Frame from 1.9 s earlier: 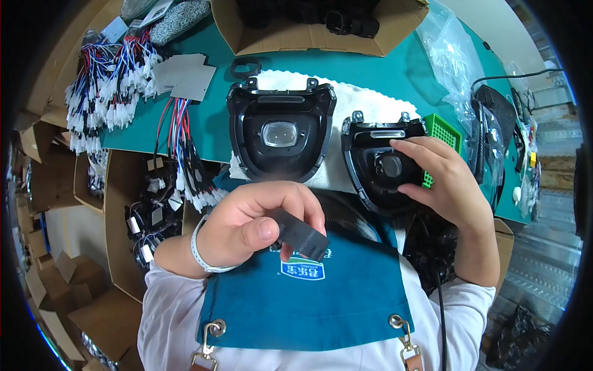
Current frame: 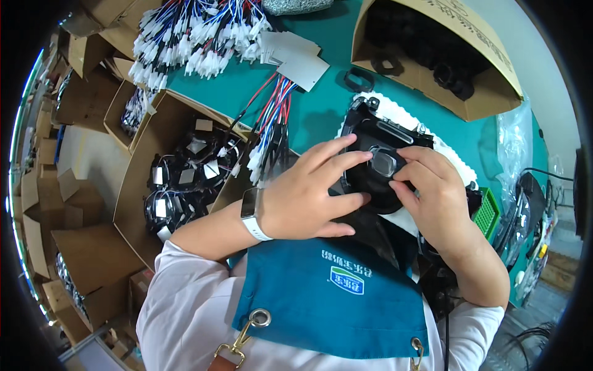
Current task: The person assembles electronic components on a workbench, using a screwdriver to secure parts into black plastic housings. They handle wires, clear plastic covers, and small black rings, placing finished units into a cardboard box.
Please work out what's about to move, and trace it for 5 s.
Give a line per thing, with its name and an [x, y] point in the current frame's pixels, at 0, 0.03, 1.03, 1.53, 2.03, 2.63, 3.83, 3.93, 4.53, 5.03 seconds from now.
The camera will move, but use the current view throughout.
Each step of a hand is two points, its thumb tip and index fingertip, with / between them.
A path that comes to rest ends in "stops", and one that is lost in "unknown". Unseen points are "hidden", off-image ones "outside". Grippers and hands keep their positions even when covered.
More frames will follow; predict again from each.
small black plastic ring: [384, 163] [381, 164] [393, 136] stops
black plastic housing: [385, 158] [382, 159] [390, 135] stops
metal LED plate with wires: [303, 69] [303, 69] [303, 69] [299, 70] outside [451, 218] [439, 215] [440, 214] [444, 215] [449, 211]
black electric screwdriver: [512, 215] [512, 215] [512, 215] [512, 215] [507, 216] [508, 202] [539, 232] [539, 232] [541, 218] [540, 273]
left hand: [341, 232]/[360, 199] [341, 229]/[362, 200] [362, 184]/[376, 171] [283, 90]/[302, 54] [257, 27]/outside [436, 233]/[463, 198] [414, 237]/[448, 197] [414, 237]/[448, 196] [420, 237]/[451, 196] [431, 231]/[457, 192]
right hand: [398, 185]/[405, 176] [398, 185]/[404, 176] [459, 241]/[484, 210] [453, 240]/[482, 210] [493, 235]/[513, 228] [498, 213]/[507, 214] [540, 221]/[548, 215] [539, 221]/[548, 214] [535, 207]/[544, 211] [552, 279]/[565, 249]

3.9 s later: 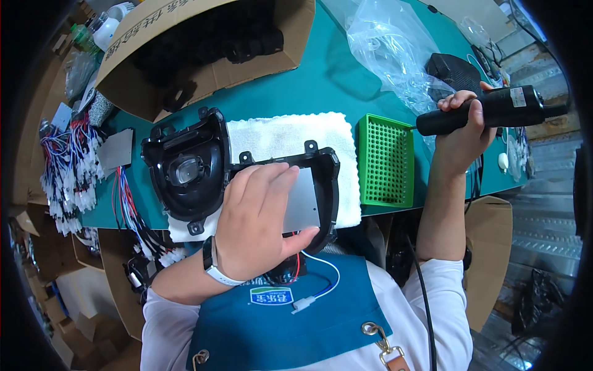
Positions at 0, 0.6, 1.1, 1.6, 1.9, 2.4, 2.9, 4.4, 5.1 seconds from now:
black plastic housing: [301, 197] [301, 196] [310, 201] [311, 197] [312, 197] [314, 196] [312, 190] [308, 197] [338, 188]
metal LED plate with wires: [295, 198] [299, 197] [294, 193] [300, 197] [300, 196] [303, 196] [303, 192] [304, 193] [318, 189]
black electric screwdriver: [484, 110] [475, 92] [512, 172] [463, 227] [456, 222] [435, 221] [440, 223] [482, 114] [481, 220]
left hand: [300, 229]/[295, 171] [306, 226]/[299, 168] [309, 216]/[297, 161] [318, 215]/[310, 164] [319, 217]/[316, 167] [322, 217]/[320, 169] [323, 216]/[319, 172] [315, 223]/[312, 169] [317, 251]/[339, 214]
right hand: [472, 99]/[480, 82] [455, 87]/[473, 81] [539, 177]/[535, 113] [460, 292]/[501, 136] [450, 282]/[485, 128] [413, 299]/[449, 116] [428, 321]/[428, 106] [474, 99]/[485, 91] [509, 313]/[547, 160]

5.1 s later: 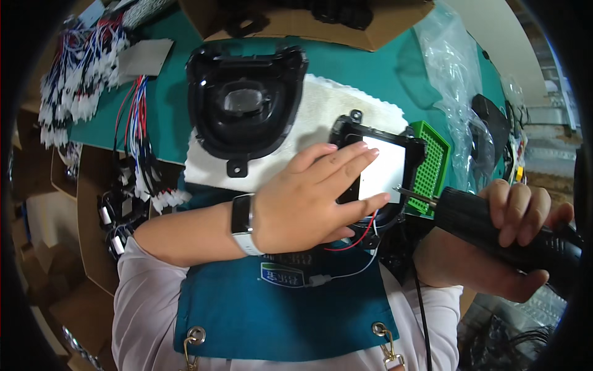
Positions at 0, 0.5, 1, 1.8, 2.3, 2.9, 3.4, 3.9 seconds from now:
small black plastic ring: [244, 100] [244, 100] [244, 100] [244, 100] [244, 100] [244, 100] [245, 96] [348, 172]
black plastic housing: [380, 176] [386, 168] [389, 164] [231, 231] [94, 213] [105, 222] hidden hidden
black plastic housing: [245, 102] [245, 102] [245, 102] [245, 102] [245, 102] [245, 102] [244, 95] [350, 167]
metal LED plate with wires: [380, 171] [382, 168] [383, 163] [125, 200] [89, 208] hidden hidden hidden
black electric screwdriver: [514, 237] [487, 220] [477, 205] hidden hidden hidden [467, 197] [463, 196]
left hand: [342, 232]/[385, 201] [350, 231]/[381, 201] [352, 232]/[375, 203] [198, 301]/[175, 257] [89, 213]/[89, 214] [78, 238]/[77, 246] [232, 165]/[241, 145] [327, 228]/[330, 220]
right hand: [525, 306]/[566, 209] [502, 301]/[543, 175] [471, 281]/[513, 139] unknown

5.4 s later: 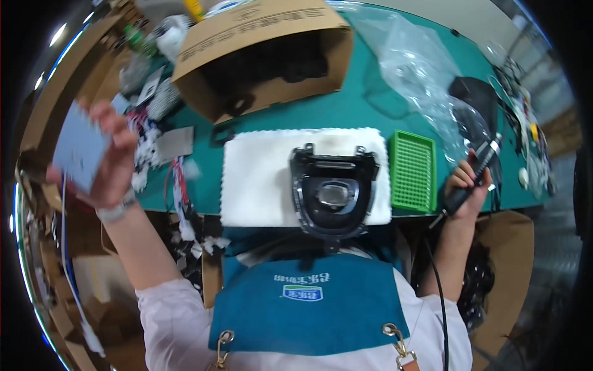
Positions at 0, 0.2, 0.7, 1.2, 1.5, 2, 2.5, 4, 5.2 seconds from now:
black plastic housing: [334, 193] [334, 193] [334, 193] [334, 193] [334, 193] [334, 193] [342, 194] [347, 193] [340, 196]
metal LED plate with wires: [81, 148] [216, 287] [214, 218] [222, 187] [306, 188] [309, 184] [340, 186] stops
black electric screwdriver: [471, 178] [480, 187] [502, 138] [485, 116] [484, 116] [489, 128] [495, 191] [390, 166] [487, 137]
left hand: [53, 192]/[89, 102] [178, 320]/[249, 274] [253, 245]/[197, 205] [247, 220]/[211, 149] [309, 220]/[315, 160] [315, 218]/[316, 160] [345, 215]/[349, 163] [352, 210]/[353, 169] [347, 218]/[346, 168]
right hand: [489, 170]/[473, 149] [501, 180]/[488, 155] [492, 130]/[499, 111] [473, 113]/[486, 102] [472, 115]/[477, 92] [469, 119]/[491, 114] [530, 204]/[539, 139] [396, 204]/[390, 111] [482, 129]/[494, 114]

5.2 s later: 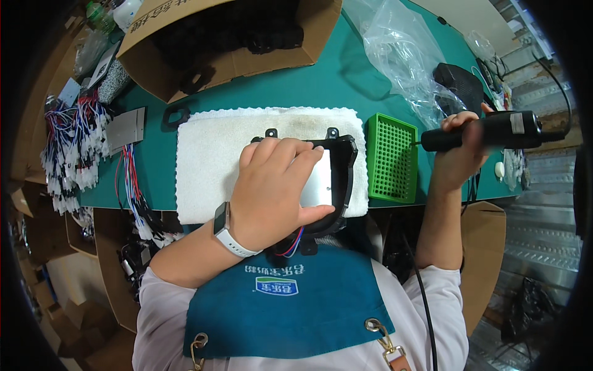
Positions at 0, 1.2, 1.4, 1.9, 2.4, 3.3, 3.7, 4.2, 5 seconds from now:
black plastic housing: [310, 185] [319, 172] [320, 172] [314, 175] [253, 228] hidden hidden hidden hidden
metal LED plate with wires: [313, 179] [322, 165] [322, 165] [318, 168] [239, 205] hidden hidden hidden hidden
black electric screwdriver: [482, 132] [349, 195] [302, 197] [243, 194] [507, 154] [430, 98] stops
left hand: [318, 209]/[318, 154] [312, 235]/[321, 198] [312, 235]/[319, 200] [310, 230]/[318, 192] [244, 278]/[221, 247] [105, 274]/[106, 277] [78, 234]/[76, 234] [48, 208]/[41, 197] [170, 167]/[187, 152]
right hand: [474, 121]/[484, 106] [438, 264]/[457, 74] [386, 256]/[405, 62] [300, 233]/[287, 64] [511, 145]/[515, 119] [491, 169]/[500, 162] [405, 238]/[419, 231] [469, 251]/[474, 250] [427, 256]/[429, 271]

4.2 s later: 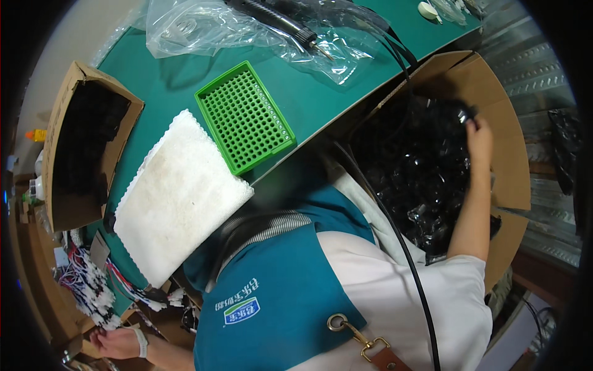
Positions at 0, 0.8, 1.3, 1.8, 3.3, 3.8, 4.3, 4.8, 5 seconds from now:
black plastic housing: hidden [145, 241] [165, 217] [156, 211] [165, 246] stops
black plastic housing: hidden hidden [453, 150] [249, 96] [185, 201] stops
clear plastic bag: [241, 30] [241, 30] [241, 30] [241, 30] [173, 17] [189, 7] [190, 6] stops
clear plastic lens cover: hidden hidden hidden hidden hidden hidden hidden [194, 34] [173, 37]
left hand: [99, 335]/[91, 333] [122, 262]/[129, 242] [141, 247]/[118, 234] [163, 258]/[153, 250] [195, 70]/[203, 65] [212, 49]/[195, 56] [221, 45]/[203, 52] [202, 38]/[184, 43] [185, 45]/[166, 51]
right hand: [468, 121]/[473, 116] [432, 151]/[446, 164] [460, 150]/[464, 161] [328, 139]/[334, 100] [245, 51]/[243, 53] [221, 28]/[228, 24] [246, 15]/[249, 15] [255, 17]/[253, 16] [248, 17]/[244, 16]

